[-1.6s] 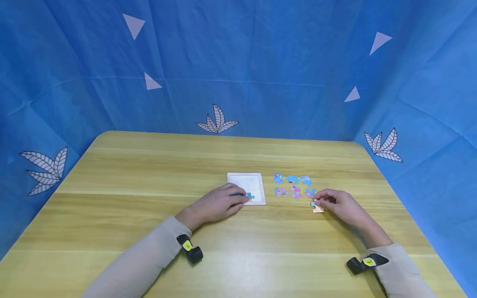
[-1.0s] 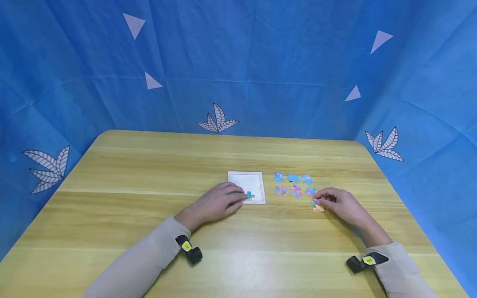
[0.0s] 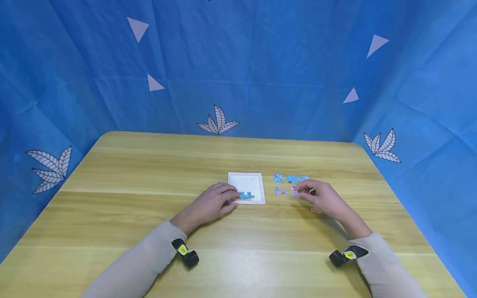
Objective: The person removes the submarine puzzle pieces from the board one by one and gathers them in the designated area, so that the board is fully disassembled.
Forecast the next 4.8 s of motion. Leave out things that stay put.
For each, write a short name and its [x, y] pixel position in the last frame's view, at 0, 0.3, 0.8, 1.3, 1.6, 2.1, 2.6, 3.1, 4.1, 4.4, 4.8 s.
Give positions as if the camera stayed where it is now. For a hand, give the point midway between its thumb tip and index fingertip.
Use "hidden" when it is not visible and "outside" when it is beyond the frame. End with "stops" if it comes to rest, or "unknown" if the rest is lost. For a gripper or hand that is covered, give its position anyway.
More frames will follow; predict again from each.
right hand: [296, 193] [281, 191] [260, 190] [250, 193] [249, 195] [248, 198] [248, 197] [247, 197] [249, 194] [250, 192] [251, 190]

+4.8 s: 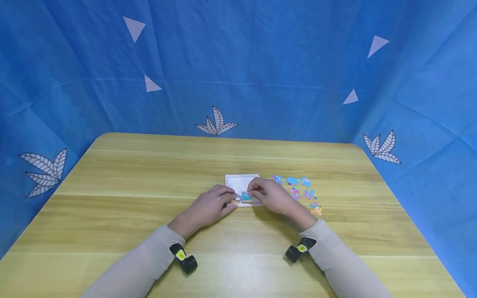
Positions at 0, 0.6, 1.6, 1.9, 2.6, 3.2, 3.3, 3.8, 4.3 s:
blue edge puzzle piece: [247, 197] [262, 197] [291, 201] [293, 203] [299, 206] stops
right hand: [250, 192] [266, 192] [294, 196] [295, 198] [301, 201] [300, 202] [300, 202] [296, 201] [278, 200]

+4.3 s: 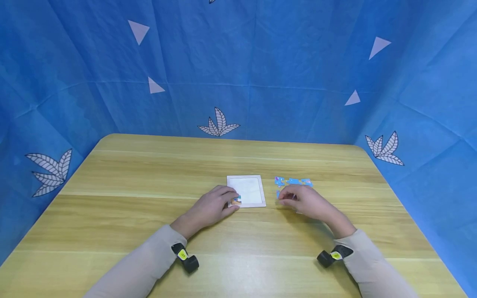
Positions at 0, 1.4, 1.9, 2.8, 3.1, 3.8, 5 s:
orange and blue corner puzzle piece: [237, 200] [237, 200] [235, 200] [235, 199] [237, 198] [252, 199] [281, 205]
right hand: [280, 201] [237, 196] [236, 195] [236, 195] [238, 191] [251, 190] [278, 196]

